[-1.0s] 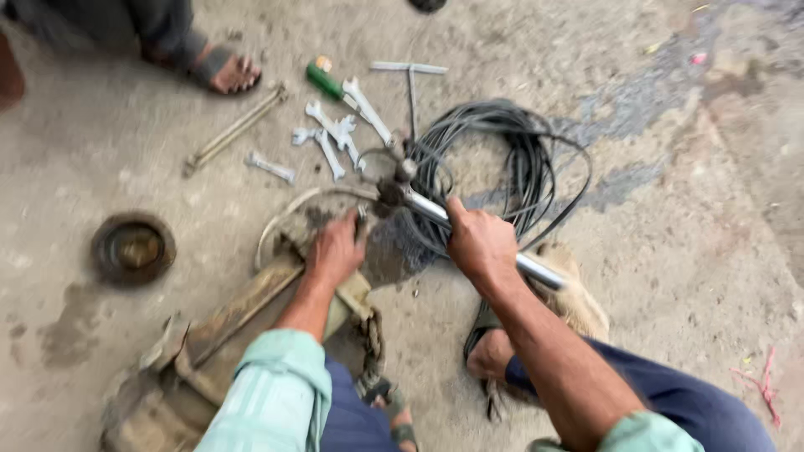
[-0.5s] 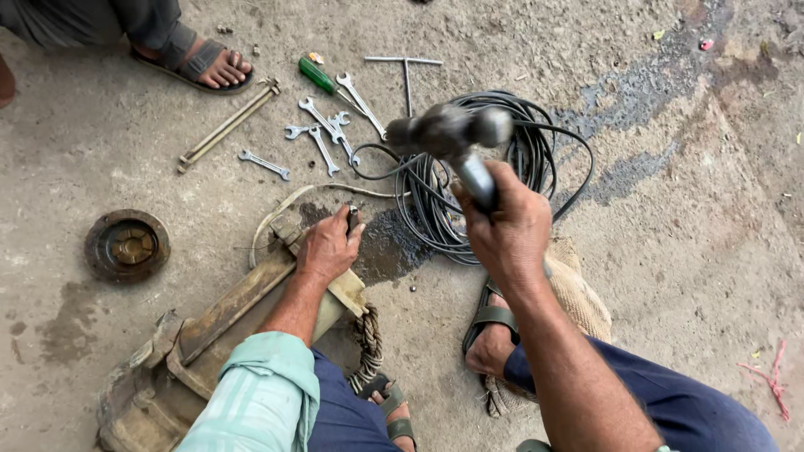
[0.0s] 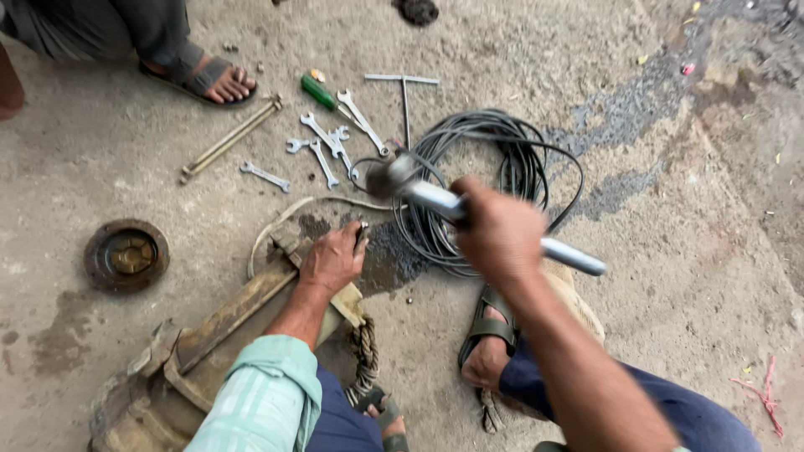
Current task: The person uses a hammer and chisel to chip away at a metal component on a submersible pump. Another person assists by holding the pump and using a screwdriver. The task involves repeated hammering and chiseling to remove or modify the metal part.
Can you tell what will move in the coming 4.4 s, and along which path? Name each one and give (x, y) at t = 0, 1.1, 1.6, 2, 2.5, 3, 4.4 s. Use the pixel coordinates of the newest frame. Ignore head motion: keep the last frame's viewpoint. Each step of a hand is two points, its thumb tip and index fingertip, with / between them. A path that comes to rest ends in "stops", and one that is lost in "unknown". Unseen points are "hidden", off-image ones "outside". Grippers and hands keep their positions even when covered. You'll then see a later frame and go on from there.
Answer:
ball-peen hammer with steel handle: (440, 202) (430, 323) (440, 275) (477, 275) (414, 247) (479, 206) (429, 270)
dark metal chisel: (361, 235) (344, 227) (352, 243) (356, 240) (364, 244) stops
left hand: (368, 235)/(361, 222) (349, 220)/(347, 204) (368, 246)/(363, 242) (372, 244)/(365, 234) (380, 245)/(375, 224) (383, 241)/(377, 225) (382, 253)/(375, 238)
right hand: (471, 205)/(474, 192) (422, 343)/(431, 335) (434, 294)/(447, 286) (452, 278)/(472, 267) (424, 261)/(432, 251) (515, 232)/(516, 227) (430, 280)/(442, 274)

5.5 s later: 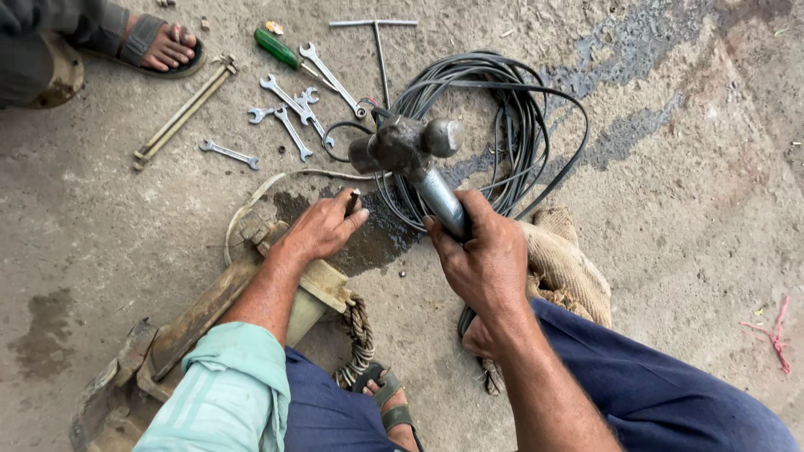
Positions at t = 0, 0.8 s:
ball-peen hammer with steel handle: (437, 195) (420, 206)
left hand: (371, 210)/(356, 197) (357, 199)/(351, 205)
right hand: (430, 223)/(448, 208) (447, 229)/(448, 211)

